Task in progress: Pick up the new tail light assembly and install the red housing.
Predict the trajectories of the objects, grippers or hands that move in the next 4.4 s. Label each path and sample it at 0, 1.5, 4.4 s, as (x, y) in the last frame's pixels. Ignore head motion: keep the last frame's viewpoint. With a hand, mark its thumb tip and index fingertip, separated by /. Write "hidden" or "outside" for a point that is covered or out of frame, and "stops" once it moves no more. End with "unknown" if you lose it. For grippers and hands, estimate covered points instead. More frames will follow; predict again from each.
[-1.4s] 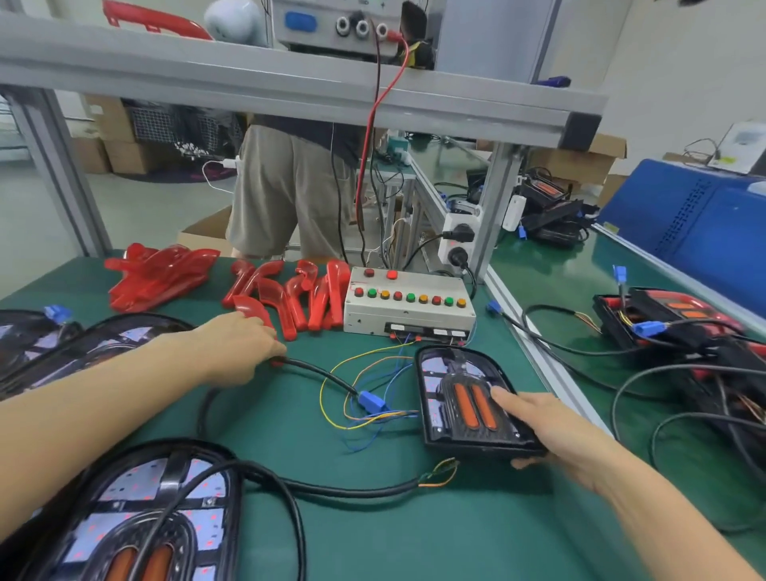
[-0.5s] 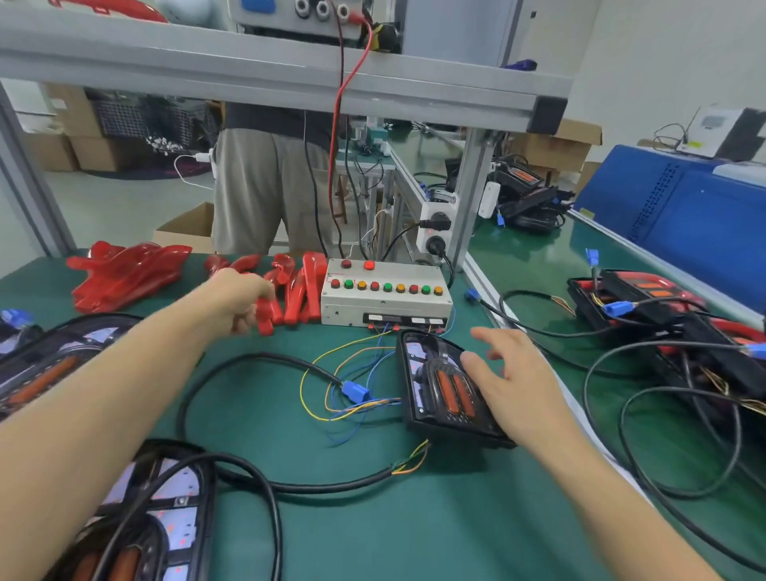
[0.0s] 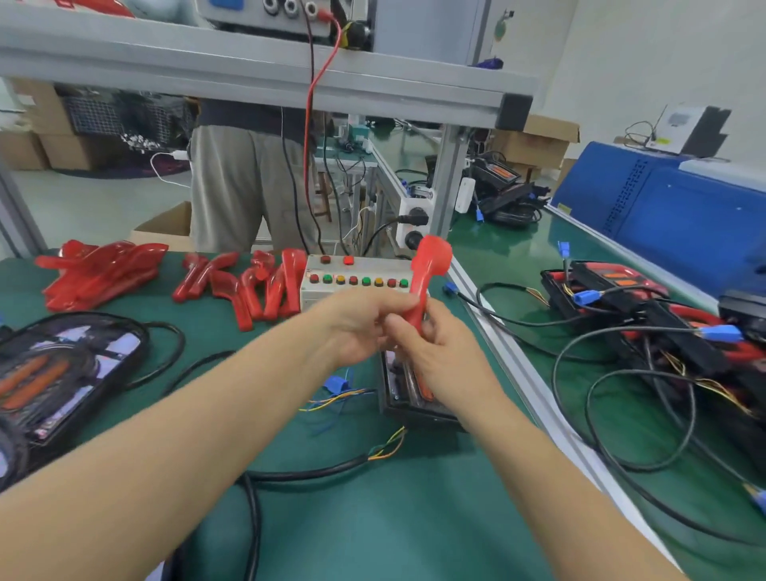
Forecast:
black tail light assembly with cable: (413, 389) (411, 346) (421, 357)
curved red plastic housing piece: (424, 278) (375, 340) (394, 365)
left hand: (417, 306)/(427, 308) (365, 289)/(386, 308) (152, 255)/(159, 248)
right hand: (386, 315)/(390, 308) (379, 383)/(379, 329) (440, 368)/(427, 373)

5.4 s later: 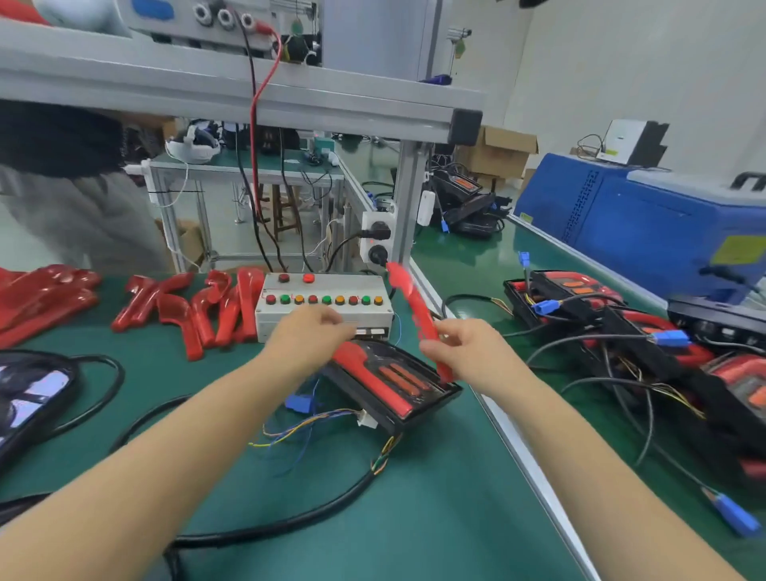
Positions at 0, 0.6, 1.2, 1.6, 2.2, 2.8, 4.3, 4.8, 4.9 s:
black tail light assembly with cable: (393, 380) (387, 385) (378, 402) (380, 405) (372, 410) (375, 412) (387, 412) (445, 352) (457, 340)
curved red plastic housing piece: (369, 377) (363, 386) (342, 407) (343, 411) (337, 415) (339, 418) (347, 418) (416, 318) (424, 305)
curved red plastic housing piece: (421, 317) (402, 354) (407, 370) (409, 373) (403, 374) (407, 375) (420, 383) (457, 365) (463, 357)
left hand: (356, 324)/(353, 330) (341, 345)/(342, 345) (368, 327)/(363, 338) (368, 330)/(361, 339) (368, 324)/(361, 341) (362, 313)/(360, 336) (386, 326)/(383, 337) (394, 316)/(424, 311) (405, 311)/(435, 305)
right hand: (421, 343)/(417, 345) (413, 372)/(400, 357) (409, 398)/(398, 394) (417, 400)/(399, 400) (414, 399)/(416, 384) (421, 410)/(428, 408) (415, 412)/(409, 410) (464, 352)/(422, 324) (459, 355)/(423, 316)

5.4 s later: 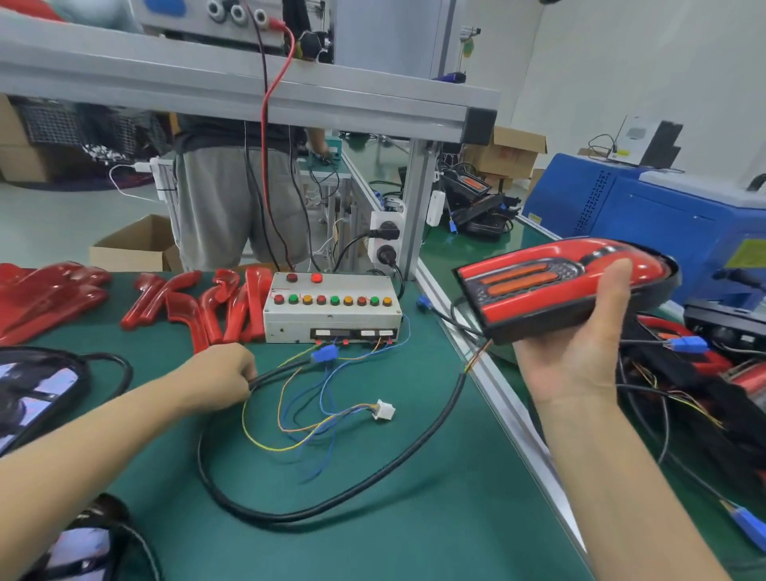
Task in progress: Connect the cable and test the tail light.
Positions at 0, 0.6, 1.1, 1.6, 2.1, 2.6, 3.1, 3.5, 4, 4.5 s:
black tail light assembly with cable: (563, 287) (489, 312) (445, 379) (440, 406) (440, 406) (440, 406) (440, 406) (451, 380) (431, 377) (430, 376)
curved red plastic housing piece: (533, 255) (458, 287) (414, 363) (408, 386) (408, 386) (408, 386) (408, 386) (425, 364) (401, 366) (401, 366)
curved red plastic housing piece: (563, 296) (513, 315) (480, 378) (482, 379) (484, 379) (487, 380) (487, 380) (487, 375) (467, 369) (467, 375)
colored test wires with white connector: (335, 414) (335, 414) (335, 414) (335, 414) (373, 386) (343, 359) (338, 385) (324, 422) (337, 445) (326, 442)
left hand: (241, 392)/(252, 389) (206, 280)/(208, 277) (297, 313)/(330, 298) (347, 317)/(354, 308) (370, 382)/(365, 396) (340, 364)/(347, 371) (350, 385)/(351, 399) (334, 417)/(328, 433) (344, 445)/(340, 452) (266, 325)/(279, 292)
right hand: (628, 267)/(552, 245) (550, 270)/(488, 266) (473, 345)/(488, 377) (394, 355)/(417, 368) (399, 356)/(400, 362) (379, 334)/(377, 348) (364, 361)/(368, 376) (450, 382)/(470, 388) (444, 368)/(435, 375) (478, 360)/(443, 355)

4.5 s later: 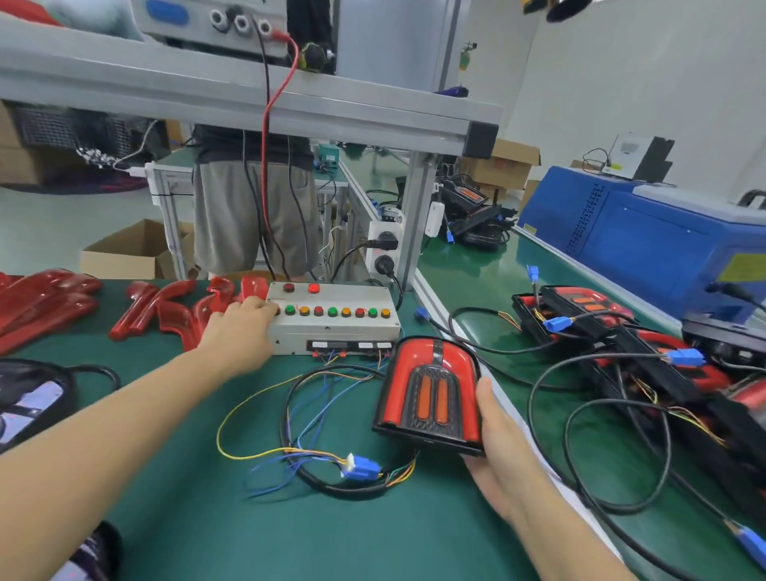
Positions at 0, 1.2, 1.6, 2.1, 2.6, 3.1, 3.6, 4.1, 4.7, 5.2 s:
left hand: (261, 337)/(274, 302) (384, 332)/(376, 296) (392, 344)/(364, 301) (390, 345)/(374, 304) (360, 349)/(372, 303) (367, 350)/(373, 303) (374, 346)/(373, 301) (357, 337)/(374, 302) (353, 338)/(373, 302) (394, 427)/(387, 410)
right hand: (478, 375)/(443, 369) (484, 382)/(440, 372) (485, 380)/(445, 370) (489, 380)/(444, 372) (494, 381)/(448, 368) (500, 381)/(450, 368) (499, 380)/(447, 371) (503, 381)/(447, 370) (503, 380)/(446, 374) (483, 366)/(450, 371)

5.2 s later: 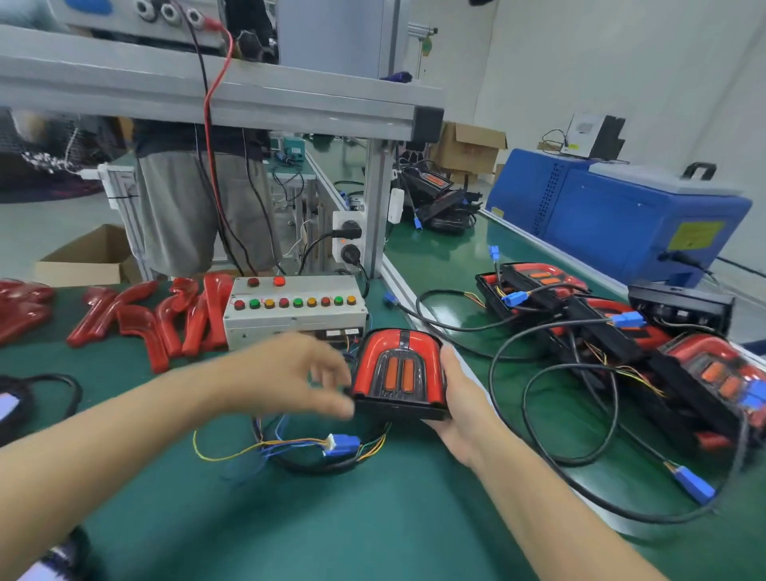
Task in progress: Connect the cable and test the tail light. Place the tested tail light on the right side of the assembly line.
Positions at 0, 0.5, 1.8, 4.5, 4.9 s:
black tail light assembly with cable: (401, 373) (414, 364) (411, 371) (595, 269) (586, 266)
curved red plastic housing piece: (369, 359) (384, 345) (383, 359) hidden hidden
colored test wires with white connector: (291, 443) (313, 416) (313, 389) (313, 389) (305, 361)
left hand: (355, 406)/(350, 391) (334, 407)/(348, 400) (266, 383)/(240, 390) (227, 416)/(243, 385) (271, 377)/(294, 358)
right hand: (443, 343)/(410, 349) (342, 455)/(352, 410) (409, 393)/(446, 396) (609, 253)/(628, 243) (365, 356)/(345, 311)

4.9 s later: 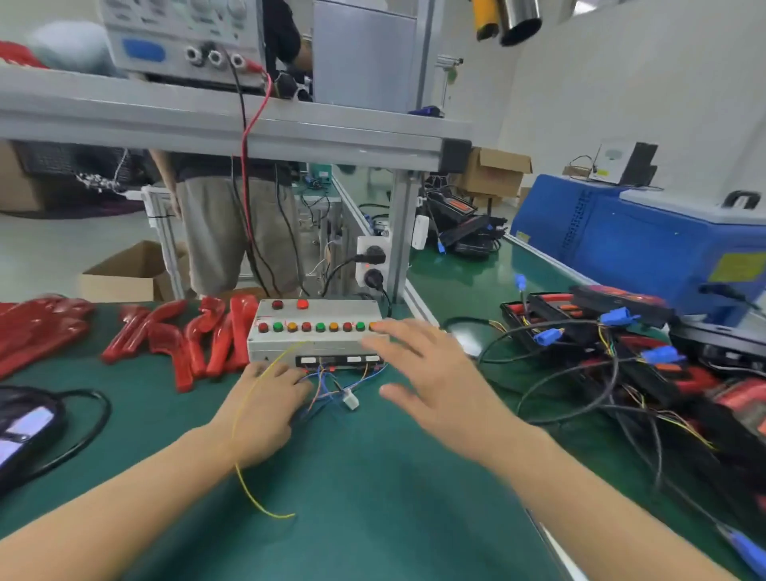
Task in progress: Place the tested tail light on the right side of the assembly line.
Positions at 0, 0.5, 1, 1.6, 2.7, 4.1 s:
black tail light assembly with cable: hidden outside outside outside outside (389, 277)
colored test wires with white connector: (326, 393) (314, 447) (307, 439) (293, 461) stops
left hand: (290, 403)/(313, 384) (250, 388)/(300, 390) (104, 348)/(147, 335) outside outside (108, 442)/(140, 416)
right hand: (386, 389)/(367, 340) (349, 442)/(326, 425) (356, 466)/(335, 439) (332, 436)/(305, 410) (188, 503)/(173, 490) (414, 285)/(390, 289)

